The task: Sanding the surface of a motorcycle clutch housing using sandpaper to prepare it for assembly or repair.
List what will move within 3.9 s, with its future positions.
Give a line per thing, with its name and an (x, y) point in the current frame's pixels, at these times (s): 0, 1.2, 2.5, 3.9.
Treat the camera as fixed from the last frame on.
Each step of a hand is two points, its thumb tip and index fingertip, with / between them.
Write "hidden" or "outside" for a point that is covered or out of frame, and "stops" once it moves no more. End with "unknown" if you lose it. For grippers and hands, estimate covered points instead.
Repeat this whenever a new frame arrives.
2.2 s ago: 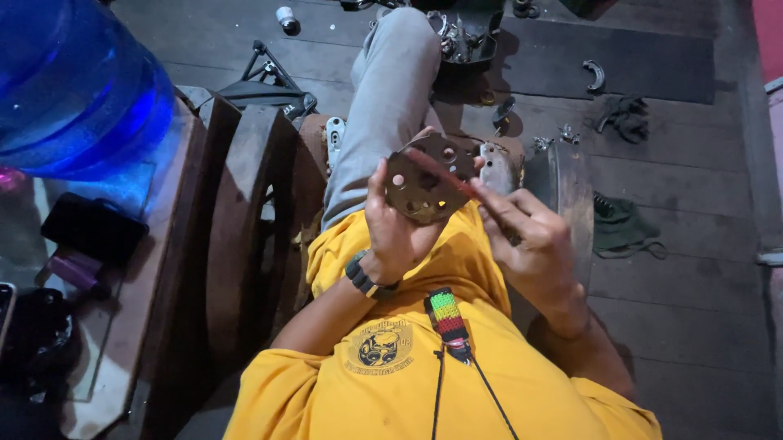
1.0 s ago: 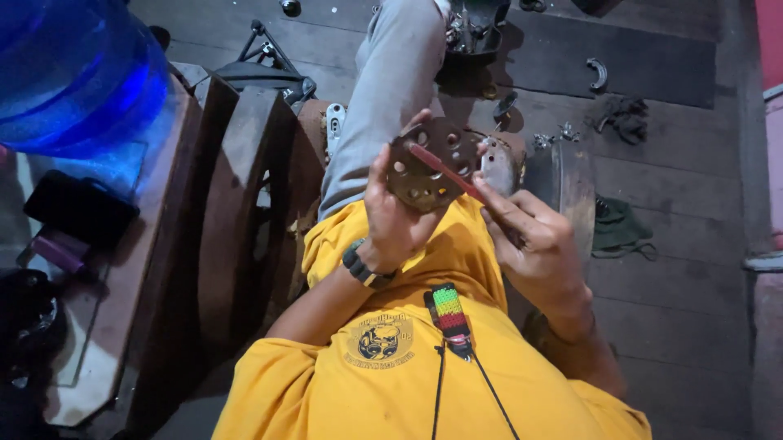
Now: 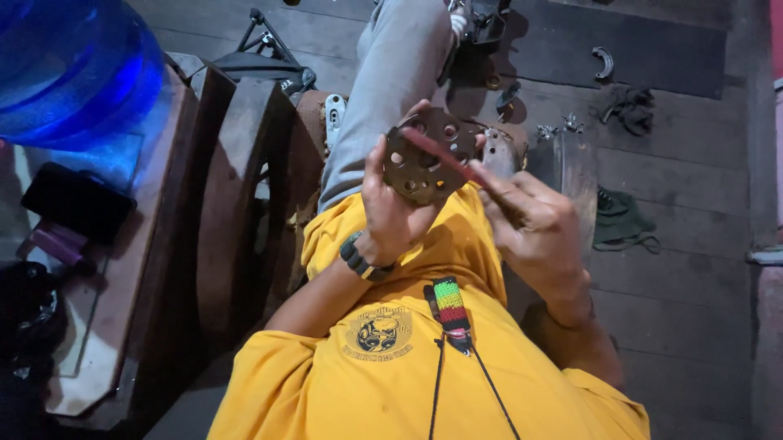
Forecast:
round perforated metal clutch plate: (429, 156) (422, 159) (423, 140) (313, 106)
red toothbrush-like scrubbing tool: (460, 169) (474, 191) (607, 299) (426, 211)
left hand: (377, 130)/(416, 105) (370, 132)/(416, 106) (373, 115)/(425, 83) (246, 92)/(282, 58)
right hand: (481, 195)/(473, 167) (496, 217)/(486, 200) (529, 303)/(557, 349) (435, 232)/(435, 210)

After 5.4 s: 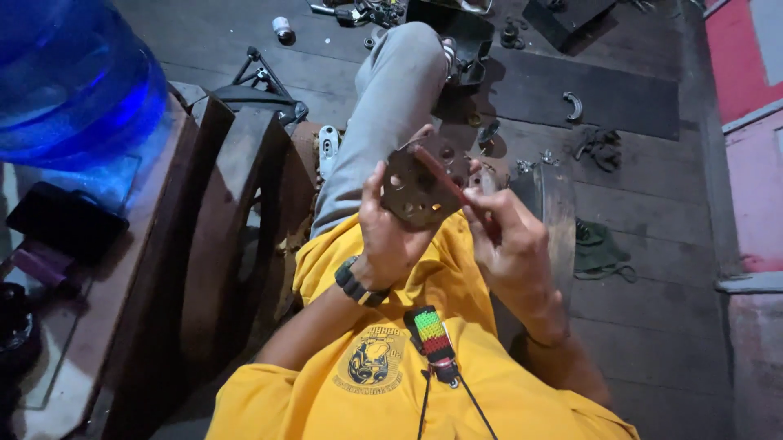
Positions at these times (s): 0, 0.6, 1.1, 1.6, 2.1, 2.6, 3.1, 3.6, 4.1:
red toothbrush-like scrubbing tool: (458, 193) (449, 212) (450, 205) (452, 198) (456, 201) (448, 205) stops
left hand: (376, 143)/(418, 144) (379, 145)/(415, 144) (376, 167)/(409, 135) (383, 168)/(415, 147) (382, 160)/(415, 135) (373, 158)/(407, 135) (377, 163)/(408, 141) (382, 165)/(412, 143) (376, 159)/(408, 144)
right hand: (460, 214)/(457, 199) (454, 229)/(449, 217) (452, 226)/(449, 214) (457, 221)/(456, 211) (462, 226)/(457, 212) (456, 232)/(448, 217) (454, 230)/(446, 216) (454, 227)/(448, 214) (453, 223)/(452, 212)

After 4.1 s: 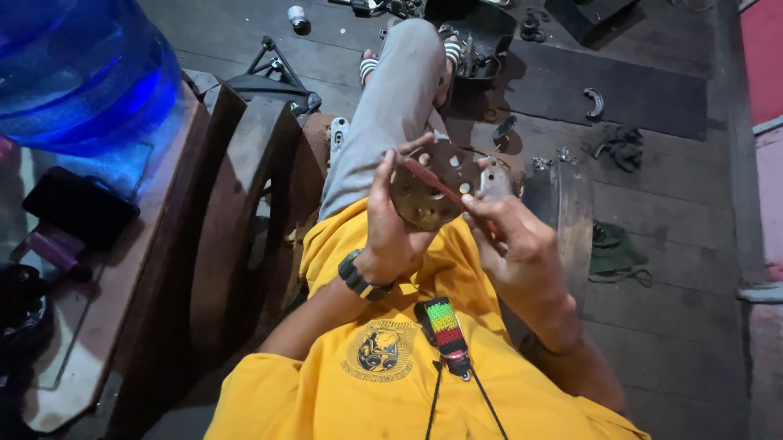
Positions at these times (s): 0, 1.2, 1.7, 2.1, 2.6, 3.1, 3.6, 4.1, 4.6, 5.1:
round perforated metal clutch plate: (434, 186) (442, 195) (437, 190) (445, 195) (418, 179) (422, 176) (411, 168) (423, 170) (555, 126) (568, 125)
red toothbrush-like scrubbing tool: (456, 198) (453, 200) (458, 203) (457, 203) (642, 131) (651, 39) (485, 152) (451, 184) (605, 110) (553, 136)
left hand: (387, 153)/(420, 138) (401, 162)/(433, 143) (391, 160)/(425, 146) (400, 162)/(434, 146) (378, 152)/(410, 135) (376, 152)/(410, 130) (363, 144)/(398, 117) (382, 143)/(423, 114) (573, 166)/(614, 124) (584, 165)/(627, 116)
right hand: (464, 219)/(462, 208) (461, 223)/(460, 211) (464, 222)/(464, 213) (463, 222)/(463, 210) (647, 152)/(620, 137) (730, 3)/(712, 46) (490, 160)/(491, 143) (470, 203)/(470, 188) (560, 164)/(582, 134) (565, 178)/(598, 155)

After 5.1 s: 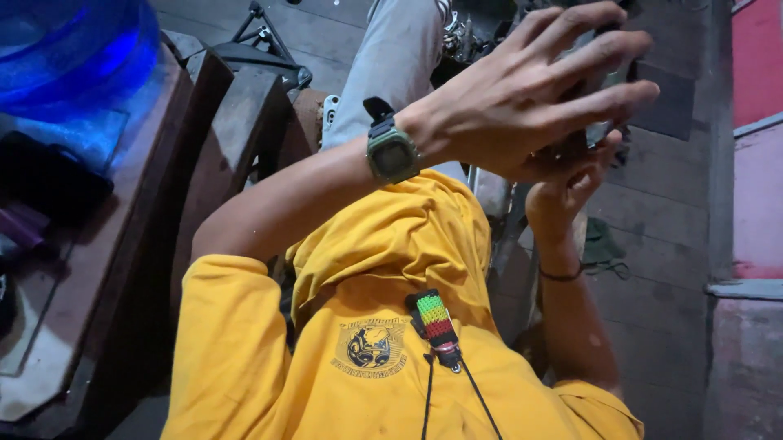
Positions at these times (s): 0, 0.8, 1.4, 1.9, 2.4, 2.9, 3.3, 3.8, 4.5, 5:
round perforated metal clutch plate: (587, 92) (442, 139) (435, 149) (437, 153) (442, 156) (438, 157) (440, 155) (447, 162) (445, 163) (442, 158)
red toothbrush-like scrubbing tool: (566, 105) (483, 142) (474, 152) (477, 151) (474, 155) (476, 157) (479, 154) (489, 159) (488, 156) (494, 149)
left hand: (596, 139)/(654, 85) (400, 103)/(451, 74) (395, 98)/(438, 85) (399, 102)/(443, 88) (402, 103)/(442, 94) (394, 110)/(436, 98) (402, 110)/(444, 97) (410, 120)/(452, 102) (409, 120)/(448, 103) (403, 118)/(445, 101)
right hand: (567, 154)/(604, 132) (484, 174)/(488, 144) (475, 172)/(475, 160) (476, 175)/(474, 163) (472, 174)/(476, 167) (476, 174)/(481, 169) (478, 172)/(482, 164) (484, 163)/(494, 155) (487, 159)/(498, 155) (488, 160)/(500, 161)

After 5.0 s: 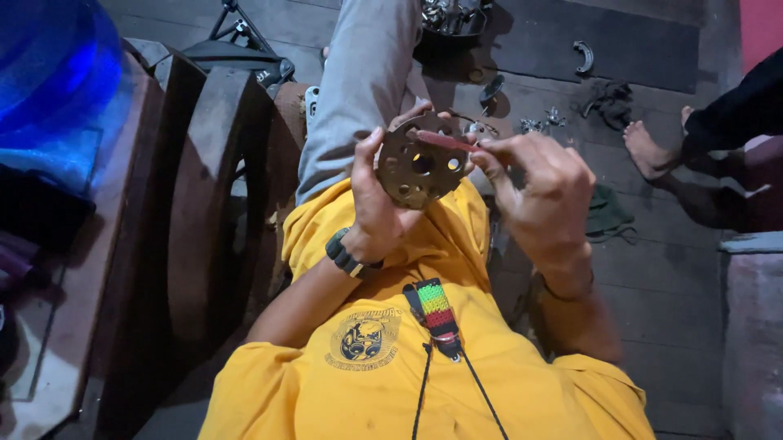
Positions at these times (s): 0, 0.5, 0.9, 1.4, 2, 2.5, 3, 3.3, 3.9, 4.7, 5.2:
red toothbrush-like scrubbing tool: (471, 148) (465, 158) (458, 159) (458, 158) (441, 170) (444, 167) (455, 159) (439, 173) (453, 160) (449, 157) (433, 173)
left hand: (377, 125)/(418, 103) (377, 125)/(419, 99) (376, 122)/(417, 103) (377, 119)/(420, 102) (376, 110)/(423, 95) (380, 112)/(417, 99) (383, 114)/(425, 98) (383, 105)/(425, 99) (386, 107)/(427, 99) (377, 108)/(420, 107) (372, 109)/(418, 95)
right hand: (466, 160)/(478, 159) (461, 169)/(469, 167) (460, 167)/(463, 161) (455, 173)/(462, 168) (447, 174)/(455, 173) (446, 173)/(455, 167) (456, 165)/(460, 162) (446, 177)/(453, 179) (447, 173)/(457, 171) (445, 172)/(453, 169) (433, 181)/(443, 179)

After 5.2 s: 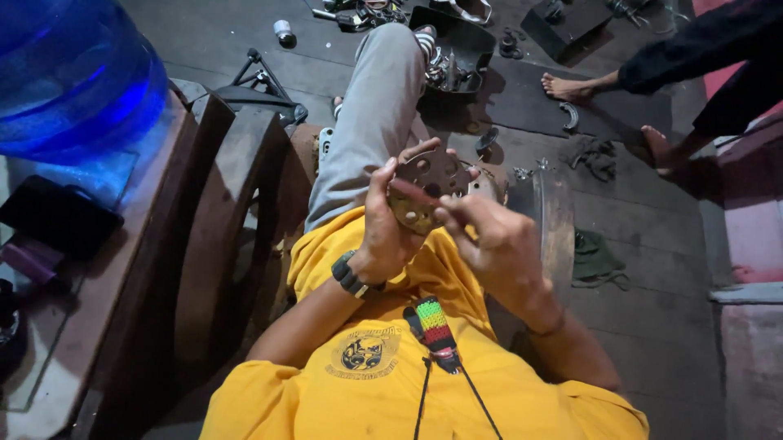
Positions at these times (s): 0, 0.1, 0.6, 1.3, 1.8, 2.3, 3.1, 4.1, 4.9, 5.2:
red toothbrush-like scrubbing tool: (440, 205) (457, 190) (458, 189) (448, 204) (460, 193) (453, 198) (452, 195) (463, 192) (459, 201) (445, 216)
left hand: (387, 148)/(428, 137) (389, 155)/(428, 137) (390, 155)/(430, 134) (400, 155)/(443, 143) (393, 154)/(437, 141) (389, 153)/(432, 139) (397, 153)/(440, 136) (399, 153)/(439, 145) (395, 159)/(441, 140) (392, 144)/(442, 166)
right hand: (441, 212)/(449, 211) (452, 204)/(461, 203) (453, 203)/(463, 200) (446, 209)/(455, 207) (446, 208)/(455, 206) (446, 213)/(452, 212) (452, 202)/(460, 196) (459, 205)/(465, 200) (457, 211)/(466, 213) (457, 220)/(460, 219)

